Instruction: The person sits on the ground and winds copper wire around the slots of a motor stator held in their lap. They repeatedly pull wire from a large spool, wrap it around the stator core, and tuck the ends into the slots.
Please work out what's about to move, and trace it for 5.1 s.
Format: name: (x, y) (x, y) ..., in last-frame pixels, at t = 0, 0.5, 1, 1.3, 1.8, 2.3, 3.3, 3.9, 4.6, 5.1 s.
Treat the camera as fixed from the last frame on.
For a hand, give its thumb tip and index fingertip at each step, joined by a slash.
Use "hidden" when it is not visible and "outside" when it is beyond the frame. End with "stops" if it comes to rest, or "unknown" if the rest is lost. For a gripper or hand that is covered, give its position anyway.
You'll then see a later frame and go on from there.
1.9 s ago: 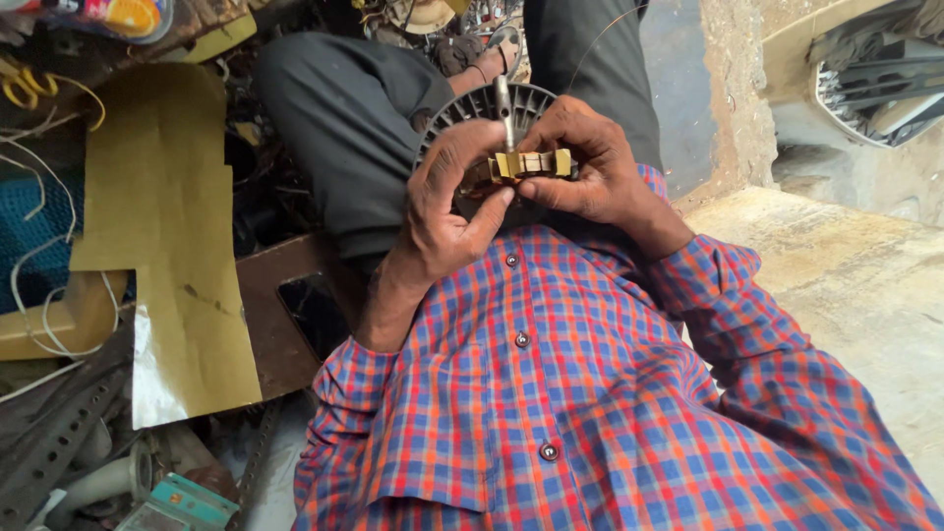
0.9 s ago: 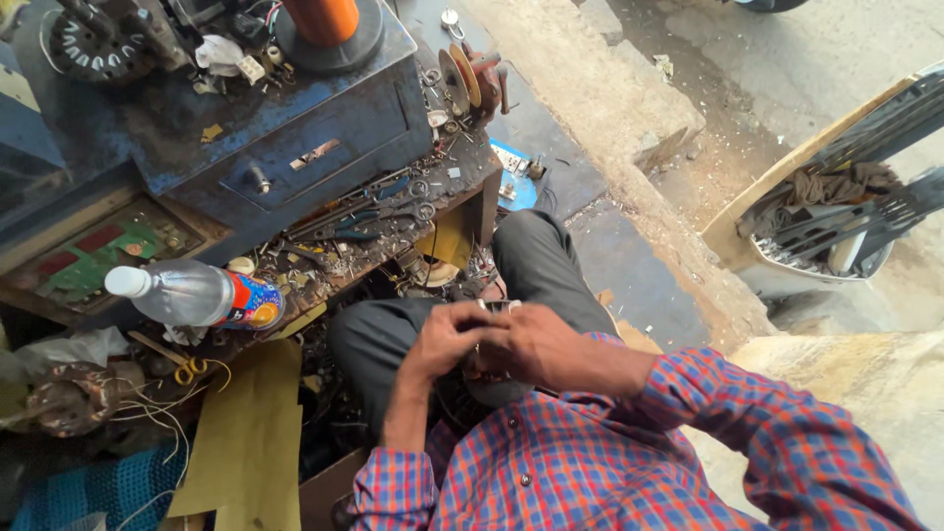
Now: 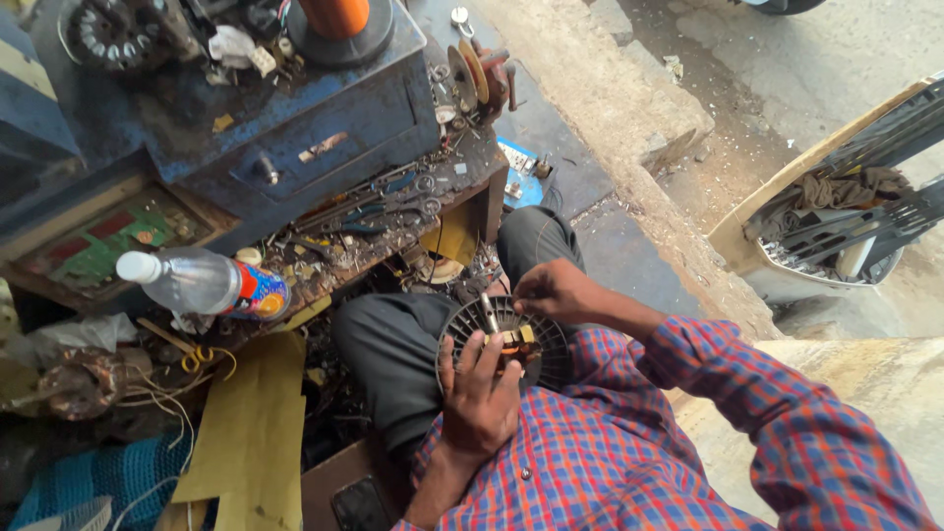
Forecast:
left hand: (513, 372)/(509, 354) (514, 354)/(490, 298) (488, 327)/(494, 316) (485, 352)/(493, 337) (498, 362)/(500, 345) (489, 347)/(491, 336) (503, 360)/(501, 352) (513, 368)/(514, 356) (505, 365)/(503, 356) (512, 376)/(518, 368)
right hand: (519, 312)/(516, 307) (500, 318)/(497, 313) (489, 351)/(497, 341) (531, 382)/(530, 376) (515, 307)/(513, 301) (569, 396)/(538, 381) (530, 312)/(530, 304) (546, 314)/(542, 306) (524, 306)/(521, 299) (564, 388)/(546, 377)

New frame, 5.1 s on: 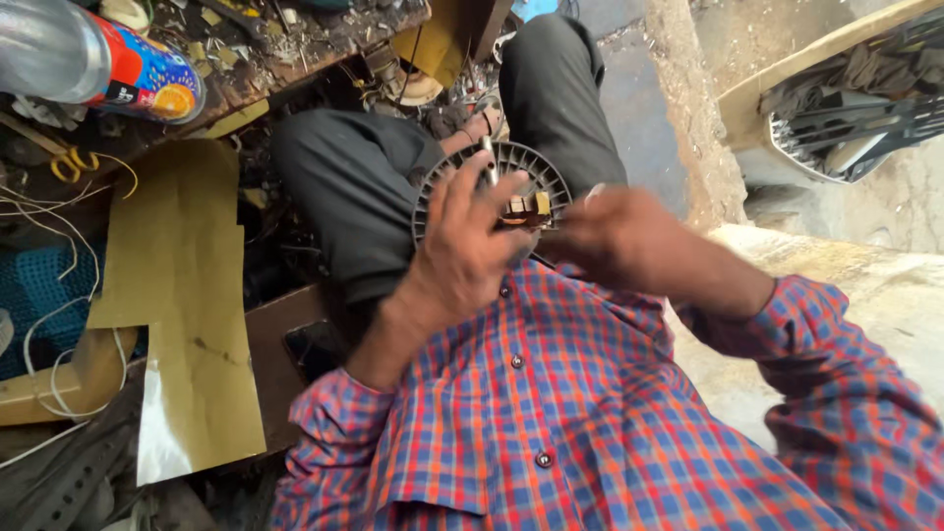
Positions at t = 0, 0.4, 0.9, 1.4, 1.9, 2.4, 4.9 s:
left hand: (502, 239)/(511, 231) (508, 183)/(497, 180) (517, 234)/(516, 218) (506, 165)/(493, 153) (499, 184)/(503, 150) (497, 209)/(500, 195) unknown
right hand: (561, 262)/(543, 247) (523, 135)/(527, 127) (559, 203)/(556, 192) (517, 151)/(508, 141) (548, 192)/(531, 169) (528, 183)/(532, 168) (656, 60)/(660, 54)

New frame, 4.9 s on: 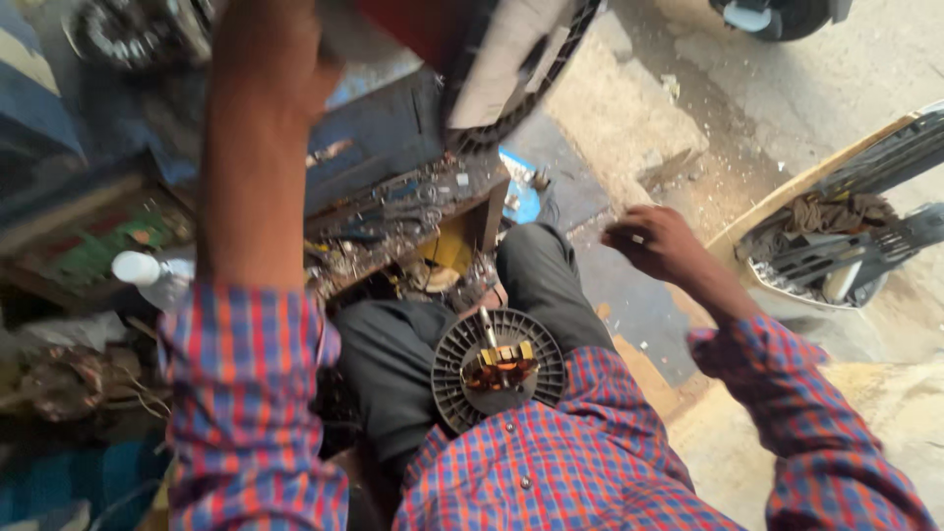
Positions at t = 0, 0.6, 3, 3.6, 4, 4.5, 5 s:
large black spool of copper wire: (435, 37) (406, 78) hidden hidden hidden hidden hidden
left hand: outside (398, 62)/outside (475, 178)/(470, 148) (504, 388)/(512, 375) (508, 358)/(501, 348) (516, 387)/(512, 379) (513, 354)/(511, 343)
right hand: (600, 244)/(603, 239) (695, 277)/(692, 266) (525, 350)/(495, 330) (578, 395)/(570, 384) (513, 306)/(519, 303) (539, 337)/(539, 325) (572, 390)/(550, 377)

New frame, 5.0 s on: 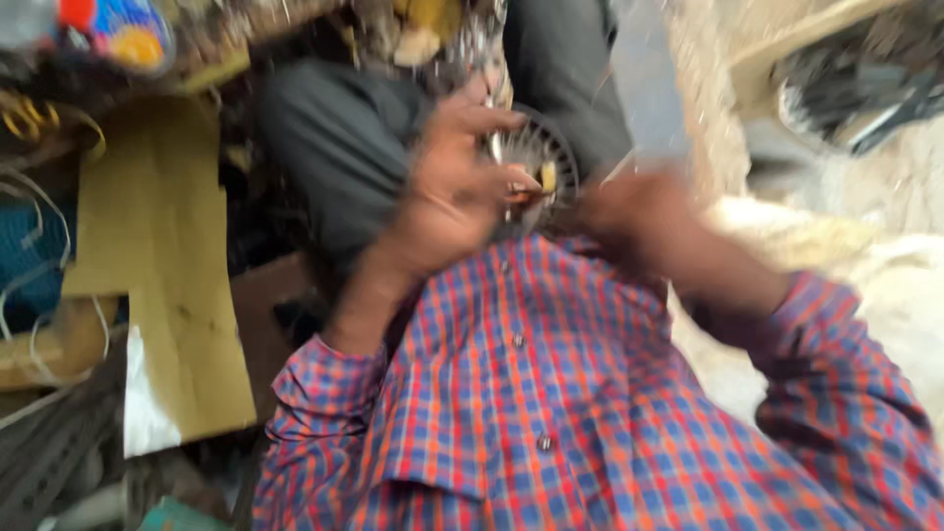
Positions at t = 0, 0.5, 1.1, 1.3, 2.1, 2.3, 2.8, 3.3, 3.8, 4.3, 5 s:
left hand: (522, 173)/(521, 155) (523, 140)/(522, 127) (526, 141)/(524, 126) (512, 201)/(507, 196) (521, 134)/(499, 124) (516, 131)/(517, 119) (524, 126)/(513, 114) (518, 150)/(509, 143) (516, 188)/(521, 183) (524, 179)/(531, 164) (510, 181)/(513, 171)
right hand: (573, 220)/(551, 201) (546, 213)/(535, 200) (555, 206)/(547, 193) (577, 161)/(571, 155) (534, 73)/(544, 69) (550, 204)/(541, 186) (544, 115)/(545, 105) (538, 73)/(547, 68) (560, 114)/(558, 105) (593, 176)/(594, 169) (576, 206)/(567, 198)

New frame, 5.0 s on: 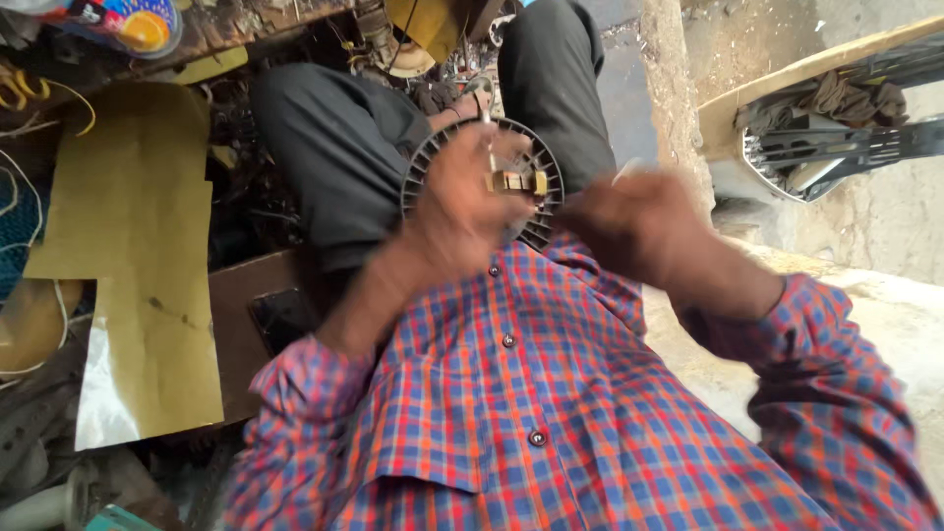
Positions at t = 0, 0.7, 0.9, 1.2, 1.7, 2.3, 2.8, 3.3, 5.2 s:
motor stator with shaft and copper coils: (507, 183) (503, 182) (506, 178) (508, 183) (510, 191) (493, 190) (485, 189) (504, 174) (498, 186)
left hand: (503, 191)/(507, 182) (492, 190)/(497, 183) (510, 208)/(503, 201) (502, 207)/(498, 201) (512, 184)/(521, 163) (500, 133)/(494, 125) (481, 168)/(490, 161) (492, 192)/(514, 164) outside
right hand: (562, 221)/(555, 212) (562, 236)/(555, 220) (573, 186)/(576, 175) (528, 137)/(538, 133) (557, 232)/(546, 217) (521, 117)/(513, 111) (526, 201)/(504, 174) (543, 233)/(515, 220) (739, 115)/(735, 103)

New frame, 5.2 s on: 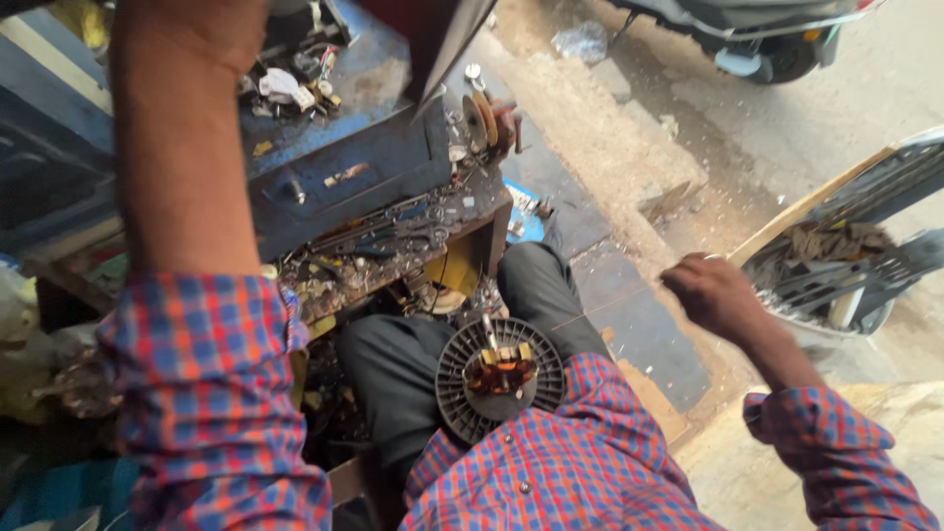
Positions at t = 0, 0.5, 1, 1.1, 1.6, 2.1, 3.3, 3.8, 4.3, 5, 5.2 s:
motor stator with shaft and copper coils: (499, 369) (499, 369) (499, 369) (499, 369) (510, 361) (501, 372) (512, 364) (516, 354) (521, 358) (517, 355) (504, 347)
large black spool of copper wire: (406, 27) (405, 63) hidden hidden hidden hidden hidden hidden hidden hidden hidden
left hand: (318, 59)/(313, 47) (387, 63)/(384, 52) unknown
right hand: (661, 285)/(655, 278) (662, 313)/(654, 292) (522, 352)/(494, 333) (528, 349)/(522, 340) (542, 354)/(539, 349) (533, 368)/(535, 359) (525, 314)/(531, 307) (530, 320)/(531, 315) (563, 366)/(559, 356) (523, 280)/(526, 275) (536, 250)/(538, 247)

